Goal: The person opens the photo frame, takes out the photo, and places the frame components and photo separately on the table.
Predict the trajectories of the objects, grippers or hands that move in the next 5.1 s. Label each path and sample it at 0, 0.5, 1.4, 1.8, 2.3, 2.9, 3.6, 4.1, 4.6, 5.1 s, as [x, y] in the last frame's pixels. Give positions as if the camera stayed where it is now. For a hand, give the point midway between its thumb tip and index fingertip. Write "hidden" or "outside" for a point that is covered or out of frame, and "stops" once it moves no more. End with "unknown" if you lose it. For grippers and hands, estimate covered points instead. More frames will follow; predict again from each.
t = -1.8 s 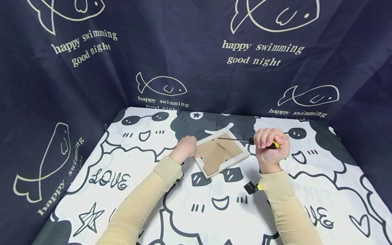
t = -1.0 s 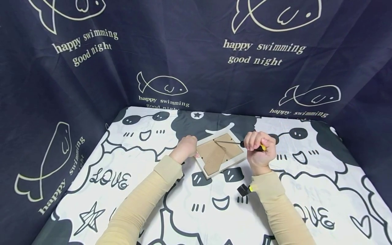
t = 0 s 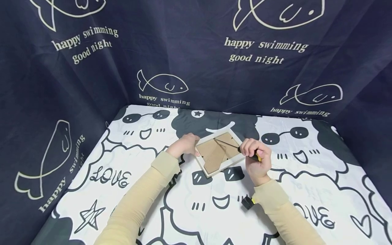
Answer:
black and yellow screwdriver: [239, 149] [237, 148] [235, 131] [232, 128] [235, 141] [234, 131] [228, 122] [221, 114] [218, 110] [219, 111]
right hand: [259, 153] [255, 152] [251, 122] [246, 118] [254, 139] [251, 123] [240, 105] [228, 92] [223, 86] [224, 87]

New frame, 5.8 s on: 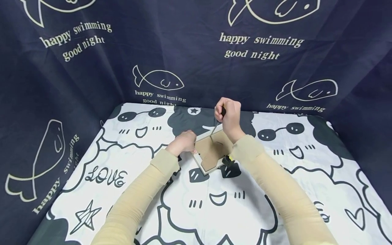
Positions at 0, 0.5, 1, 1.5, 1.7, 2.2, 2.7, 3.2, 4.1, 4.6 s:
black and yellow screwdriver: [219, 120] [225, 130] [234, 132] [251, 137] [252, 141] [256, 146] [252, 145] [250, 146] stops
right hand: [226, 107] [237, 122] [247, 130] [245, 139] [243, 144] [244, 144] [247, 145] stops

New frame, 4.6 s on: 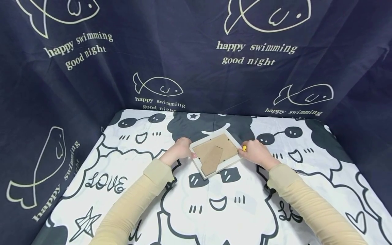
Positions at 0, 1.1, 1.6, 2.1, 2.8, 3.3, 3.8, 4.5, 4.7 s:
black and yellow screwdriver: [246, 148] [250, 153] [249, 157] [247, 157] [245, 159] [247, 160] [249, 151] [246, 139] [246, 137]
left hand: [197, 150] [200, 142] [201, 139] [201, 137] [202, 137] [200, 133] [197, 138] [194, 158] [195, 163]
right hand: [245, 151] [250, 157] [250, 161] [248, 163] [247, 165] [247, 164] [248, 154] [245, 141] [244, 139]

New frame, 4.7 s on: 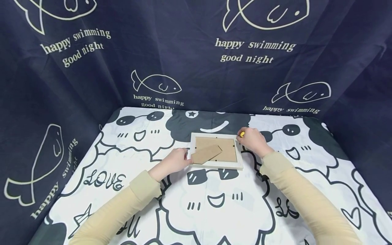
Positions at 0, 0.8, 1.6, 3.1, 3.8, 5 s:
black and yellow screwdriver: [244, 135] [241, 135] [241, 135] [248, 143] [251, 148] [251, 151]
left hand: [193, 161] [196, 162] [197, 163] [195, 155] [195, 146] [195, 144]
right hand: [242, 136] [239, 137] [240, 137] [248, 148] [249, 155] [248, 157]

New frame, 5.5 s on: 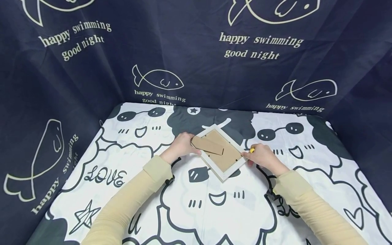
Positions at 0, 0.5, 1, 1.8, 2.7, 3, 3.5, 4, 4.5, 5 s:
black and yellow screwdriver: [253, 150] [255, 147] [269, 124] [277, 131] [241, 141] [233, 141] [229, 139] [228, 142] [222, 134] [218, 122]
right hand: [251, 156] [252, 151] [261, 126] [295, 120] [262, 143] [250, 142] [247, 139] [245, 144] [236, 132] [230, 110]

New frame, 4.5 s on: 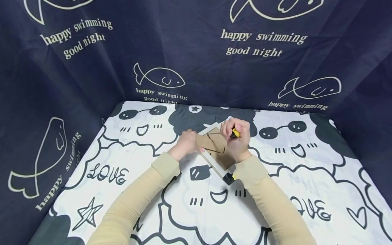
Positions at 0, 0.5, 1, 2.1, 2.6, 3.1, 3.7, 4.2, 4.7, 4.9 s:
black and yellow screwdriver: [223, 133] [220, 121] [226, 127] [222, 123] [218, 119] [211, 109] [209, 105] [219, 110] [230, 122] [233, 130]
right hand: [237, 130] [232, 108] [242, 118] [235, 114] [228, 105] [217, 88] [213, 82] [228, 90] [246, 113] [249, 126]

